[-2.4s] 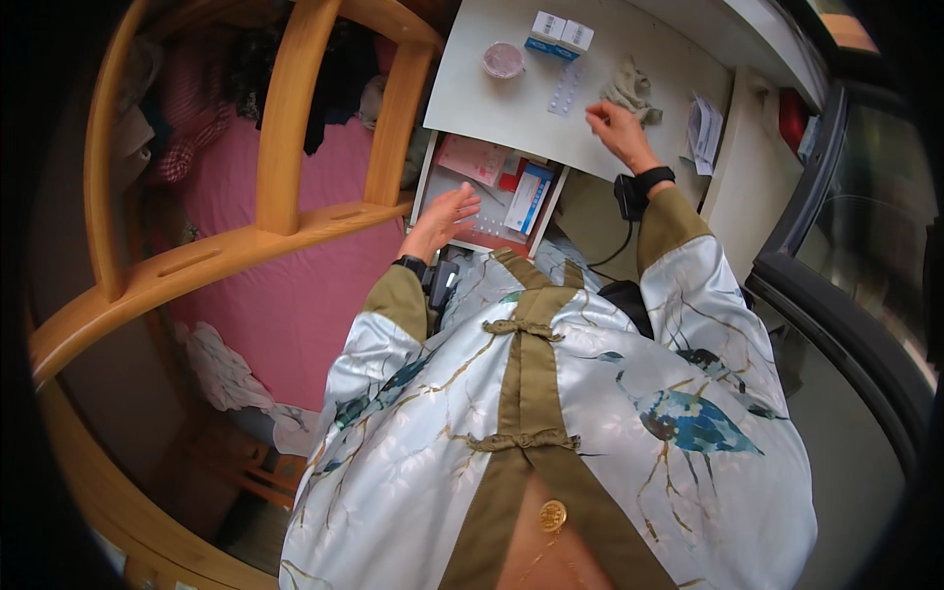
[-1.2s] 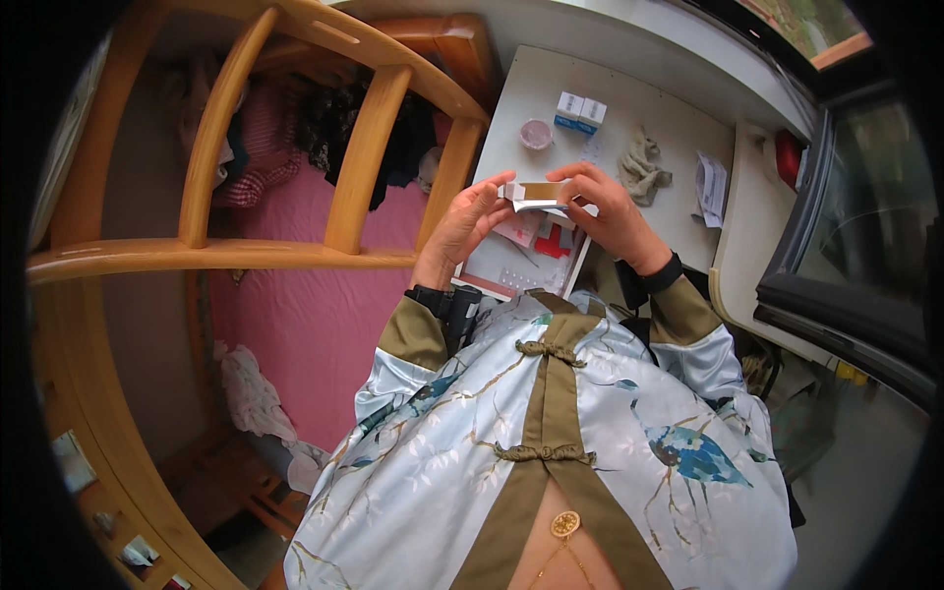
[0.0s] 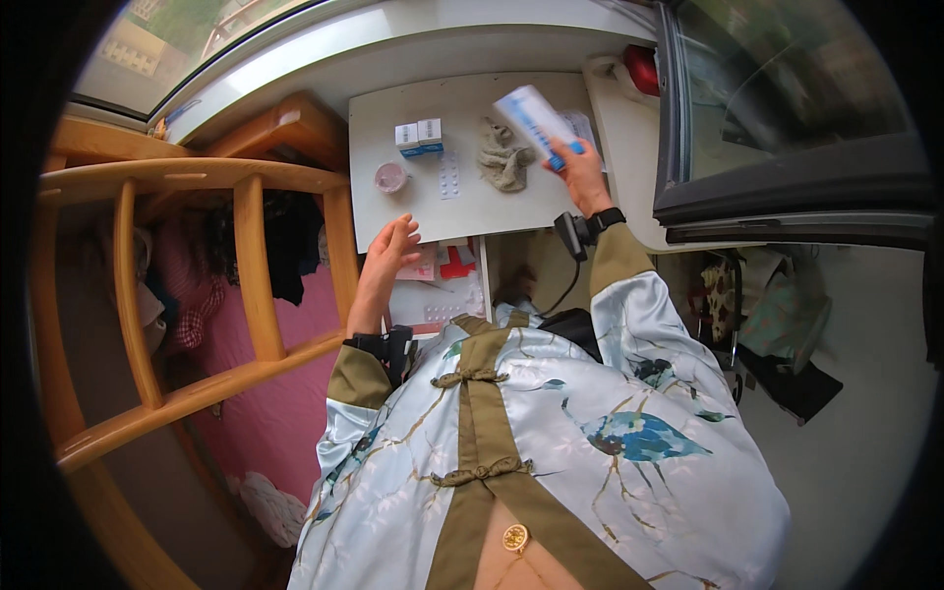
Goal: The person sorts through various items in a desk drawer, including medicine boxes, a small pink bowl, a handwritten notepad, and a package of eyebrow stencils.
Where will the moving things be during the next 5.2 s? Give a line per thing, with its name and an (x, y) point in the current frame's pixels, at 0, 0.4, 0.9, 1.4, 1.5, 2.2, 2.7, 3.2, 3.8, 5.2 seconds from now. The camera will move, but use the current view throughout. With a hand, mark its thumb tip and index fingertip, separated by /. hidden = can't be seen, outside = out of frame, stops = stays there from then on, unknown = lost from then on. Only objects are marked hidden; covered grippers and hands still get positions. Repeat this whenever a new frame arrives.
blue and white medicine box: (540, 125) (583, 142) stops
gray-green cleaning rag: (503, 155) (503, 155) (503, 155) (495, 153) (503, 148) (510, 162) (516, 172) (501, 177) stops
pink eyebrow stencil package: (419, 263) (419, 263) (419, 263) (419, 263) (419, 263) (409, 267) (414, 287) (390, 267) (393, 209) (403, 207)
left hand: (399, 223)/(412, 219) (387, 254)/(401, 251) (377, 262)/(393, 258) (372, 270)/(388, 271) (376, 274)/(392, 277) (403, 267)/(408, 268) (403, 307)/(403, 301) (371, 292)/(375, 288) (348, 219)/(381, 209) (362, 235)/(370, 213)
right hand: (547, 147)/(549, 142) (587, 152)/(589, 158) (586, 154)/(603, 164) (501, 168)/(497, 147) (498, 182)/(490, 164) unknown

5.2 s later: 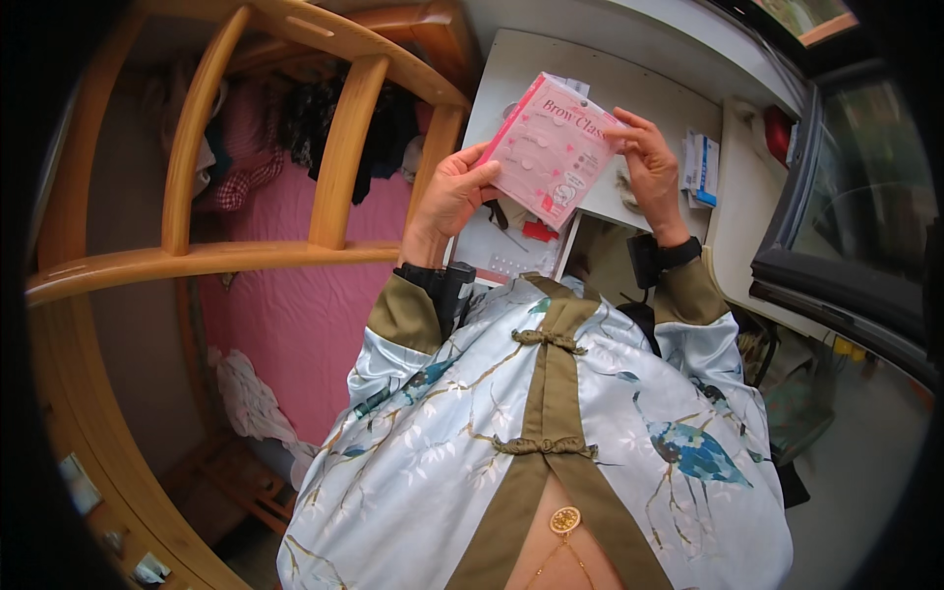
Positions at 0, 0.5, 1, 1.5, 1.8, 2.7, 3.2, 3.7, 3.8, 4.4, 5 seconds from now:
pink eyebrow stencil package: (552, 149) (541, 148) (536, 153) (543, 153) (540, 154) (536, 160) (512, 159) (501, 164) (498, 167) (500, 170) (520, 159)
left hand: (494, 157)/(507, 140) (498, 159)/(508, 144) (500, 165)/(510, 158) (489, 155)/(511, 158) (487, 159)/(508, 160) (488, 168)/(504, 166) (471, 172)/(485, 170) (466, 179)/(474, 173) (468, 179)/(475, 172) (472, 180)/(474, 180) (483, 173)/(494, 165)
right hand: (621, 144)/(615, 124) (593, 143)/(583, 139) (589, 144)/(580, 147) (599, 140)/(587, 142) (599, 139)/(584, 141) (593, 145)/(579, 147) (568, 175)/(562, 180) (552, 178)/(550, 184) (550, 179)/(548, 185) (549, 183)/(549, 189) (546, 179)/(537, 176)

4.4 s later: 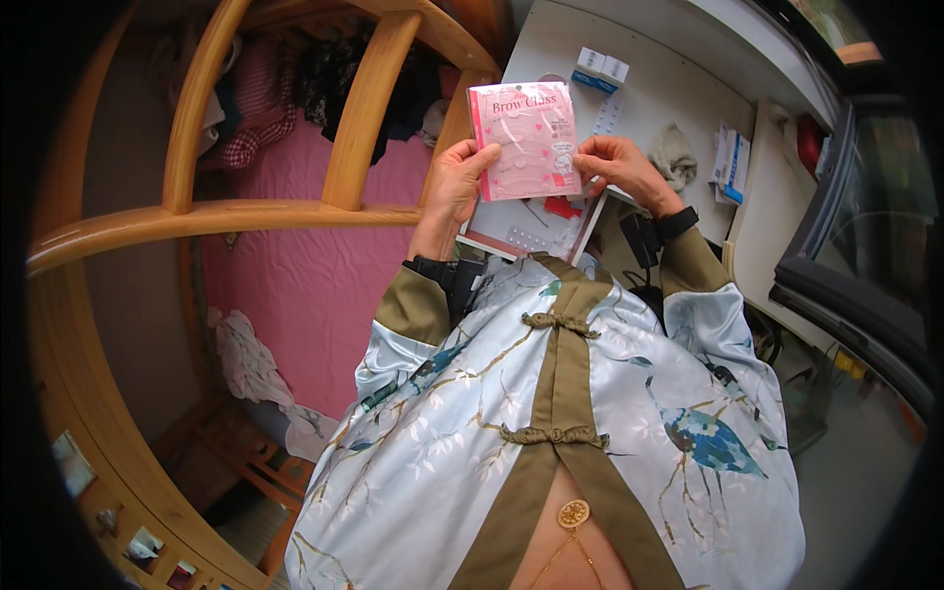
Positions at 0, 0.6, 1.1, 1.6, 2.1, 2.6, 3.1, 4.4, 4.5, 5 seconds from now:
pink eyebrow stencil package: (525, 140) (549, 130) (549, 133) (549, 134) (547, 137) (538, 132) (541, 127) (531, 124) stops
left hand: (495, 147)/(497, 147) (508, 141)/(520, 134) (513, 152)/(525, 145) (512, 154)/(523, 149) (511, 156)/(521, 152) (501, 155)/(513, 146) (501, 145)/(513, 136) stops
right hand: (577, 159)/(576, 164) (574, 153)/(564, 150) (575, 155)/(566, 155) (572, 158)/(562, 157) (570, 159)/(562, 161) (587, 156)/(579, 158) (590, 148)/(584, 152) (593, 146)/(589, 139) (593, 146)/(589, 139) (592, 151)/(591, 146)

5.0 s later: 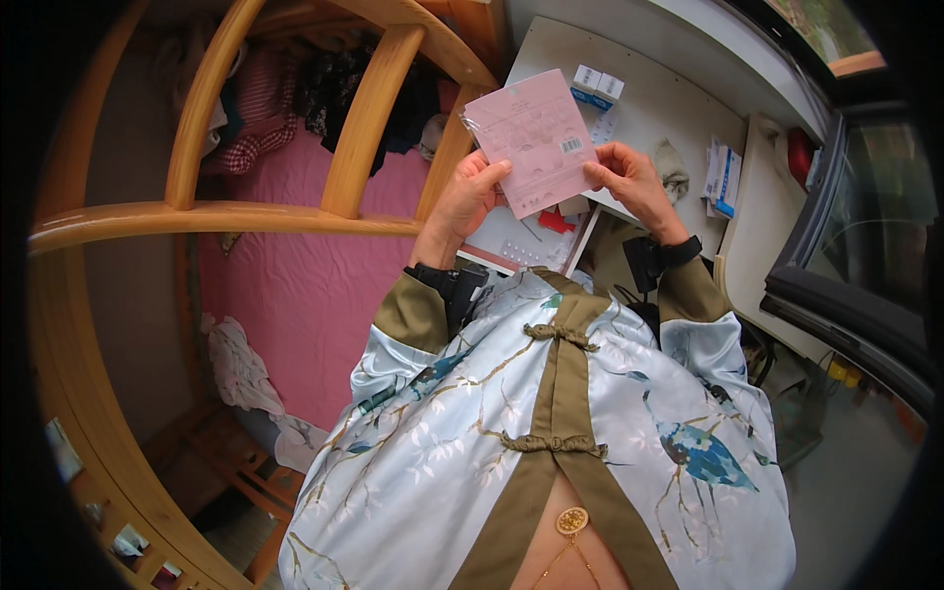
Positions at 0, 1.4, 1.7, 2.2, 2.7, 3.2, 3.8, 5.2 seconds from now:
gray-green cleaning rag: (670, 171) (670, 171) (670, 171) (670, 171) (670, 171) (670, 171) (670, 171) (649, 171)
pink eyebrow stencil package: (531, 143) (534, 135) (538, 142) (546, 117) (545, 139) (655, 104) (652, 108) (648, 124)
left hand: (508, 162)/(520, 151) (500, 151)/(514, 141) (498, 138)/(518, 132) (503, 139)/(502, 129) (508, 148)/(512, 141) (481, 162)/(485, 155) (462, 178)/(469, 174) (505, 204)/(503, 205)
right hand: (589, 166)/(588, 162) (586, 172)/(591, 137) (574, 175)/(571, 163) (593, 156)/(579, 152) (611, 154)/(600, 152) (677, 140)/(671, 139) (669, 133)/(666, 134) (647, 216)/(649, 178)

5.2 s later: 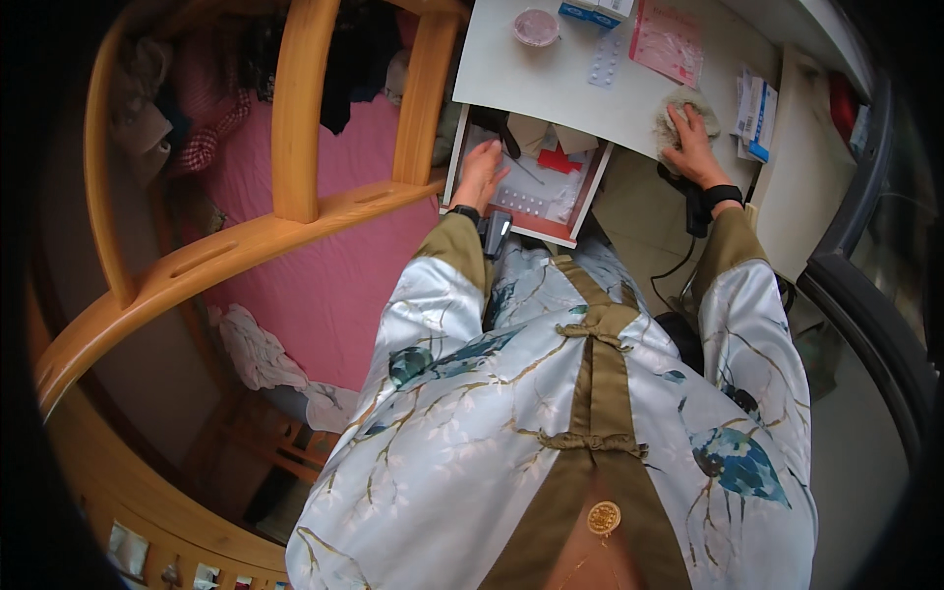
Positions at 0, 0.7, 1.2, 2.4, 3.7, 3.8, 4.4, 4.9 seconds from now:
gray-green cleaning rag: (684, 119) (683, 121) (678, 121) (678, 119) (708, 116) (709, 112) (719, 125) (709, 123)
silver pill blister pack: (521, 201) (521, 201) (521, 201) (521, 201) (535, 194) (528, 180) (590, 68) (594, 62)
dark brown pronged brush: (504, 136) (468, 158) (488, 162) (479, 152) stops
thin metal stick: (525, 171) (525, 171) (525, 171) (499, 164) (495, 176) stops
left hand: (498, 143)/(496, 143) (482, 178)/(482, 186) (513, 171)/(514, 170) (503, 186)/(502, 178) (506, 190)/(506, 187) (504, 185)/(501, 181) (571, 83)/(562, 78) (532, 108)/(531, 103)

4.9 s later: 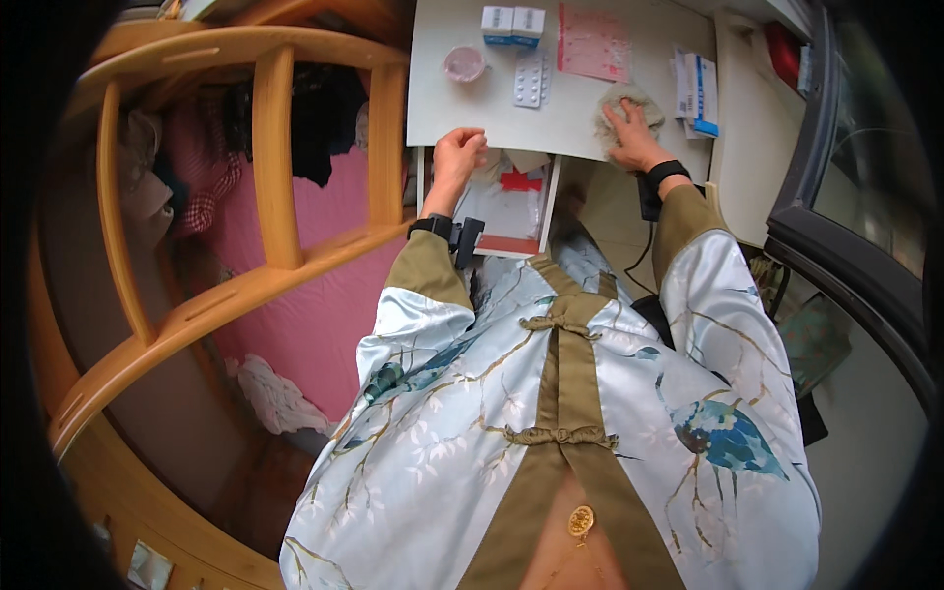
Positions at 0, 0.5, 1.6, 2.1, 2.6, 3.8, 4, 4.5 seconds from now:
gray-green cleaning rag: (627, 114) (628, 114) (629, 114) (630, 113) (627, 113) (523, 219) (523, 237) (596, 161)
small translucent white tube: hidden (496, 192) (504, 198) (460, 193) hidden hidden hidden hidden
left hand: (481, 138)/(482, 133) (494, 197)/(484, 189) (501, 210)/(496, 210) (459, 202)/(450, 194) (455, 208)/(451, 194) stops
right hand: (614, 151)/(603, 108) (618, 149)/(607, 105) (619, 146)/(607, 104) (618, 145)/(607, 102) (618, 143)/(606, 103) (526, 230)/(522, 217) (525, 238)/(529, 230) (597, 146)/(590, 156)

